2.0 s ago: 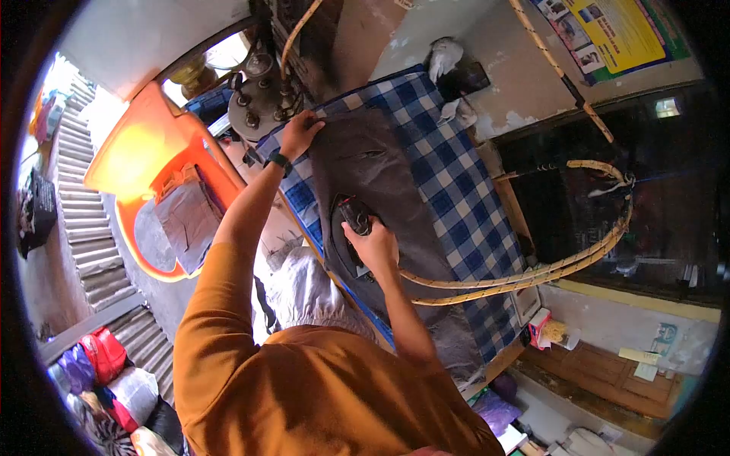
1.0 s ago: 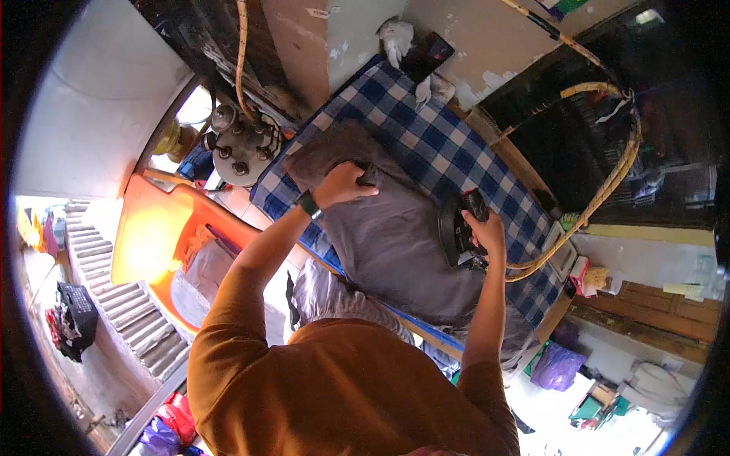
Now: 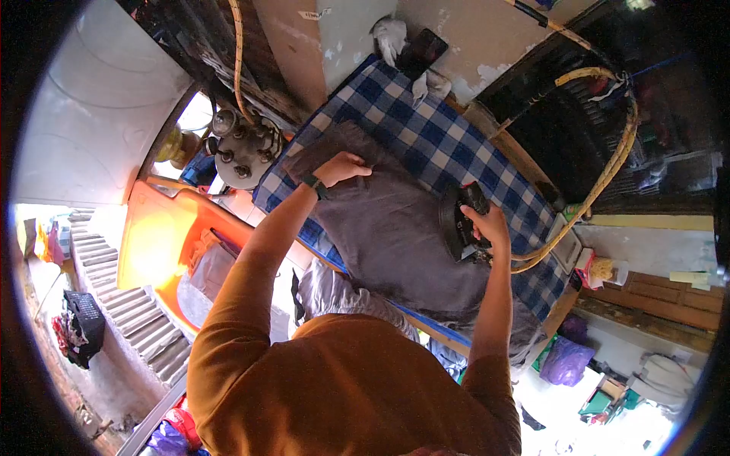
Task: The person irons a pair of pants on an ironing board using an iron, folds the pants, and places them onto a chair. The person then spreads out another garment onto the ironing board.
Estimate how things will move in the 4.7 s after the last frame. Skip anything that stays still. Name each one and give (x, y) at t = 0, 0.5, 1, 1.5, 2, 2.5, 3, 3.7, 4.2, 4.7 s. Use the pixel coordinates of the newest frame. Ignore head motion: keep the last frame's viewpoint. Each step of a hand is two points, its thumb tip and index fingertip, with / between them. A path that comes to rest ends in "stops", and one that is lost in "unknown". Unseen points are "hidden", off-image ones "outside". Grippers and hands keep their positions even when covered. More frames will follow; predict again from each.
black steam iron: (464, 221) (449, 215) (366, 177) (379, 240) (502, 296) (449, 330) (524, 343) (502, 338) (497, 377) (535, 379)
dark gray pants: (394, 228) (383, 224) (383, 230) (397, 217) (397, 217) (397, 217) (397, 217) (397, 217) (415, 228) (418, 210)
left hand: (368, 168)/(361, 170) (329, 152)/(322, 146) (295, 153)/(294, 154) (302, 163)/(300, 156) (281, 203)/(274, 196) (341, 260)/(337, 258) (336, 252)/(332, 251) (391, 292)/(393, 294) (443, 313)/(443, 314) (454, 254)/(452, 238)
right hand: (466, 208)/(475, 212) (449, 207)/(464, 201) (356, 179)/(374, 166) (377, 247)/(396, 223) (503, 285)/(507, 292) (447, 328)/(455, 306) (527, 328)/(529, 334) (503, 331)/(511, 320) (495, 378)/(497, 356) (531, 373)/(540, 364)

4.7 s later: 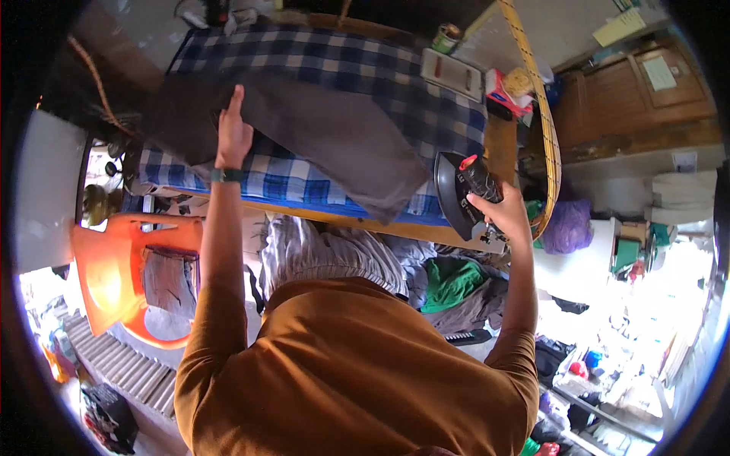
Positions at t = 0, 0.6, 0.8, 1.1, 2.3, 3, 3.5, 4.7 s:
black steam iron: (470, 194) (311, 187) (326, 178) (405, 132) (400, 120) (400, 120) (400, 120) (242, 164)
dark gray pants: (291, 125) (269, 135) (268, 132) (276, 136) (271, 137) (240, 131) (251, 132) (251, 132)
left hand: (246, 94)/(250, 88) (218, 128)/(202, 120) (218, 131)/(197, 124) (216, 133)/(196, 129) (342, 125)/(340, 107) (256, 186)/(291, 187) (333, 202)/(340, 202) (174, 129)/(168, 131)
right hand: (470, 198)/(480, 184) (319, 196)/(331, 178) (333, 187)/(348, 172) (409, 119)/(422, 122) outside (304, 105)/(321, 108) (380, 110)/(382, 70) (251, 165)/(258, 152)

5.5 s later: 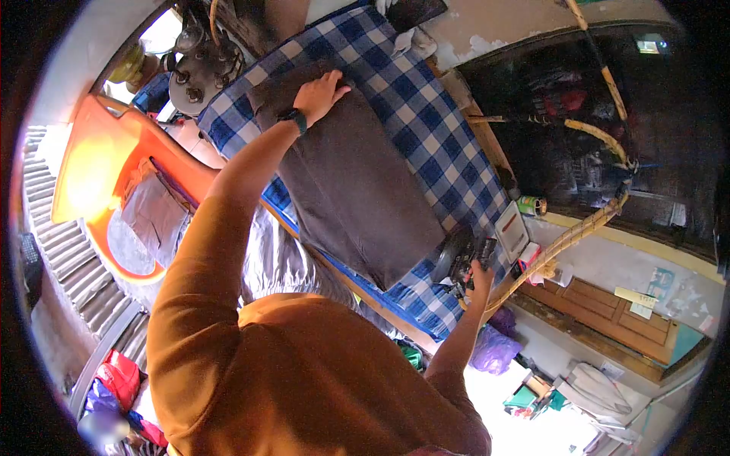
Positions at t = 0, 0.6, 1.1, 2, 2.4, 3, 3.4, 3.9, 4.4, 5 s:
dark gray pants: (351, 182) (351, 182) (351, 176) (353, 174) (355, 177) (356, 180) (358, 171) (324, 130) (316, 146) (325, 175)
left hand: (349, 86)/(342, 76) (298, 155)/(303, 140) (295, 226)/(311, 222) (326, 208)/(330, 188) (342, 217)/(345, 202) (330, 213)/(344, 196) (350, 237)/(349, 189) (330, 198)/(323, 179) (273, 186)/(282, 180) (277, 202)/(286, 203)
right hand: (473, 260)/(482, 260) (400, 251)/(416, 240) (346, 238)/(351, 220) (371, 268)/(378, 256) (395, 271)/(400, 265) (381, 278)/(383, 268) (404, 267)/(406, 266) (382, 117)/(389, 84) (377, 172)/(380, 173) (388, 200)/(395, 192)

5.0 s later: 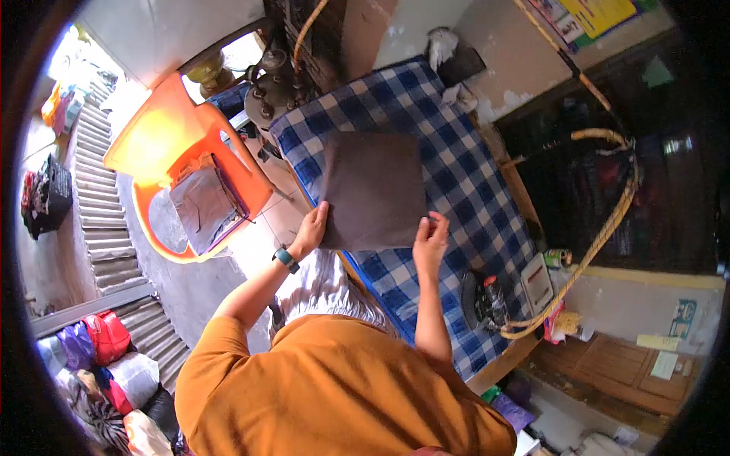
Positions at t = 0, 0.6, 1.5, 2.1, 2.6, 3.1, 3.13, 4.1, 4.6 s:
black steam iron: (484, 301) (483, 299) (423, 190) (454, 268) (482, 300) (482, 300) (482, 300) (488, 266) (403, 190)
dark gray pants: (372, 192) (392, 219) (392, 219) (392, 219) (395, 222) (442, 237) (440, 234) (395, 237) (395, 237)
left hand: (326, 205)/(332, 213) (418, 276)/(426, 253) (350, 160)/(348, 167) (347, 163)/(345, 168) (335, 200)/(331, 185) (362, 165)/(397, 155) (352, 161)/(392, 154) (365, 189)/(353, 187) (349, 180)/(336, 190)
right hand: (424, 220)/(431, 215) (493, 303)/(499, 292) (427, 186)/(432, 196) (457, 269)/(460, 274) (425, 250)/(422, 253) (413, 328)/(417, 320) (410, 329)/(415, 319) (493, 261)/(494, 266) (402, 176)/(415, 181)

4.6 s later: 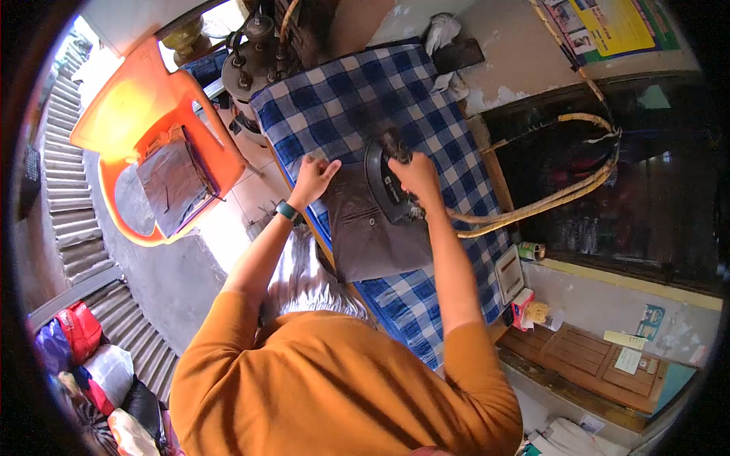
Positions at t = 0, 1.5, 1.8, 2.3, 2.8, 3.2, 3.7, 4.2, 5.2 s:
black steam iron: (391, 177) (468, 283) stops
dark gray pants: (374, 226) (374, 226) (373, 225) (188, 227) (129, 179) (156, 176) stops
dark brown skirt-like garment: hidden hidden hidden hidden hidden hidden (356, 396) (356, 396) (439, 262)
left hand: (335, 162)/(319, 172) (335, 250)/(328, 244) (354, 239)/(331, 234) (202, 222)/(203, 213) (159, 214)/(159, 210) (172, 227)/(170, 219) (264, 229)/(266, 230) (336, 314)/(334, 306) (421, 200)/(425, 209)
right hand: (392, 163)/(404, 168) (461, 266)/(479, 261) (419, 246)/(428, 241) (268, 232)/(277, 218) (203, 192)/(208, 185) (295, 281)/(298, 279) (352, 367)/(358, 367) (356, 411)/(355, 412) (389, 439)/(394, 427)

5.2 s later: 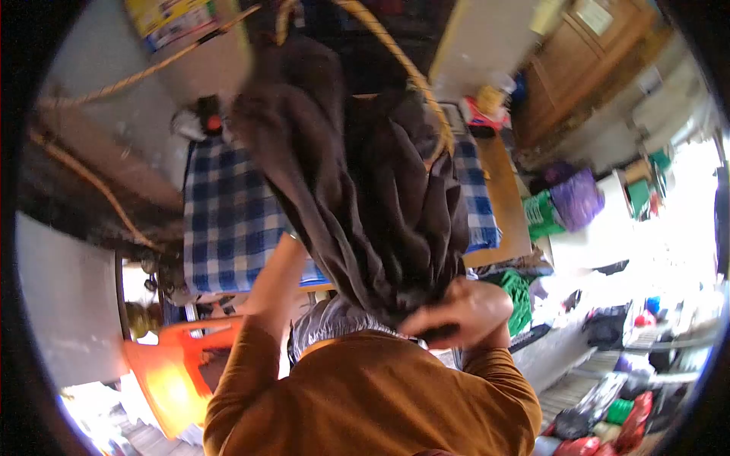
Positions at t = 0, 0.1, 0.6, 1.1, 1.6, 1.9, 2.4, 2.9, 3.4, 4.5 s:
dark brown skirt-like garment: (359, 194) (307, 185) (291, 222) (293, 222) (256, 125) (249, 111) (228, 115) (204, 108) (226, 89) (278, 204)
left hand: (285, 197)/(304, 192) (238, 214)/(255, 207) (203, 284)/(213, 278) (228, 279)/(226, 275) (128, 139)/(127, 128) (112, 134)/(113, 117) (67, 141)/(74, 128) unknown
right hand: (431, 344)/(412, 332) (385, 294)/(375, 277) (388, 167)/(381, 147) (403, 192)/(411, 187) (474, 76)/(460, 76) (478, 62)/(463, 63) (475, 56)/(456, 54) (514, 53)/(484, 38) (461, 19)/(443, 22) (396, 221)/(399, 218)

